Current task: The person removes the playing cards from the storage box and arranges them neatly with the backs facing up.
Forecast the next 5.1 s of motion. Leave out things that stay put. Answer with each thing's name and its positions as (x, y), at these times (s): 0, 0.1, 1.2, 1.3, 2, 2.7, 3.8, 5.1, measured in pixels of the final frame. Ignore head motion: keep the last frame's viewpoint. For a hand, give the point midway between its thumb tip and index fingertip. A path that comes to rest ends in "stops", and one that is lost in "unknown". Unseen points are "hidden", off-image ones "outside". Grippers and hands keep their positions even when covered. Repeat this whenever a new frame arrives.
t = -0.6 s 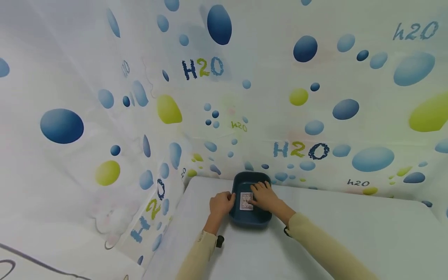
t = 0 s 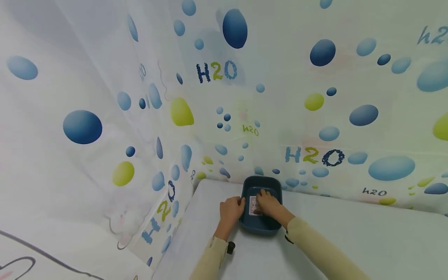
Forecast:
red-backed playing card: (255, 205) (255, 205) (256, 204) (257, 204) (274, 203) (294, 211) (299, 217) hidden
right hand: (250, 203) (250, 203) (253, 198) (253, 198) (270, 197) (290, 204) (294, 213) (257, 195)

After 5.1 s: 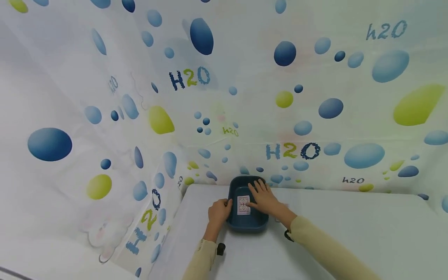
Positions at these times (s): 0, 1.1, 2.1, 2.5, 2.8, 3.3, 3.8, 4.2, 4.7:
red-backed playing card: (244, 205) (243, 203) (243, 199) (253, 200) (263, 201) (283, 199) (300, 206) (301, 210) (301, 212)
right hand: (242, 194) (240, 201) (240, 195) (251, 195) (261, 195) (280, 194) (296, 201) (297, 206) (297, 209)

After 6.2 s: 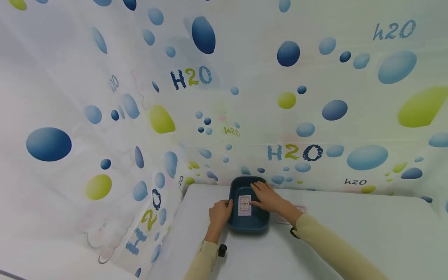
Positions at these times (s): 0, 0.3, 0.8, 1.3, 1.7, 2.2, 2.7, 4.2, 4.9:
red-backed playing card: (244, 205) (244, 205) (244, 206) (243, 203) (242, 204) (242, 202) (249, 199) (310, 213) (319, 215)
right hand: (245, 194) (242, 200) (242, 204) (240, 199) (238, 199) (238, 197) (248, 194) (307, 208) (316, 212)

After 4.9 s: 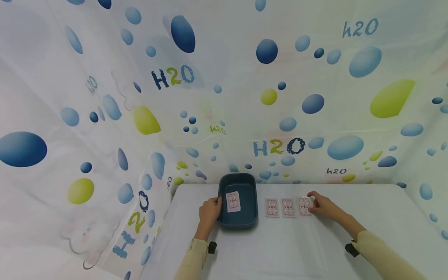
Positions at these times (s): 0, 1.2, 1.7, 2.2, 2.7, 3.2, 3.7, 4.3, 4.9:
red-backed playing card: (233, 201) (233, 201) (233, 201) (233, 201) (233, 201) (232, 200) (231, 201) (231, 198) (243, 202)
right hand: (302, 204) (279, 193) (253, 189) (231, 192) (227, 197) (228, 197) (227, 196) (228, 193) (240, 196)

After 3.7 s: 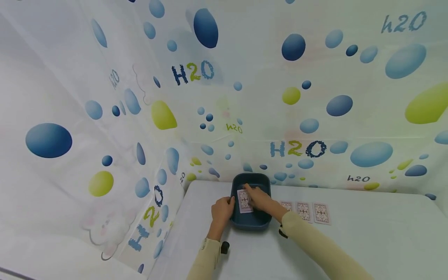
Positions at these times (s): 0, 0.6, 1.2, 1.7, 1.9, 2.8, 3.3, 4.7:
red-backed playing card: (244, 201) (245, 198) (257, 203) (272, 202) (280, 204) (307, 209) (320, 213) (342, 218)
right hand: (240, 195) (241, 193) (254, 197) (269, 196) (277, 198) (302, 203) (314, 207) (335, 213)

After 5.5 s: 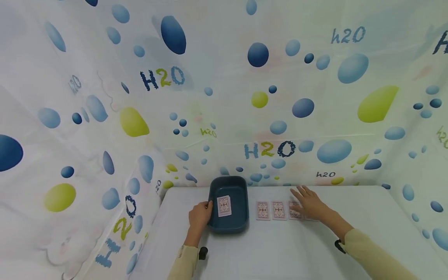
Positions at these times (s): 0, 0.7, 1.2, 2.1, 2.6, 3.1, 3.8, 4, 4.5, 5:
red-backed playing card: (224, 205) (224, 205) (224, 205) (223, 204) (223, 204) (228, 202) (253, 196) (265, 197) (295, 205) (322, 209)
right hand: (285, 198) (244, 194) (224, 196) (220, 201) (218, 199) (223, 196) (249, 190) (261, 192) (291, 198) (317, 203)

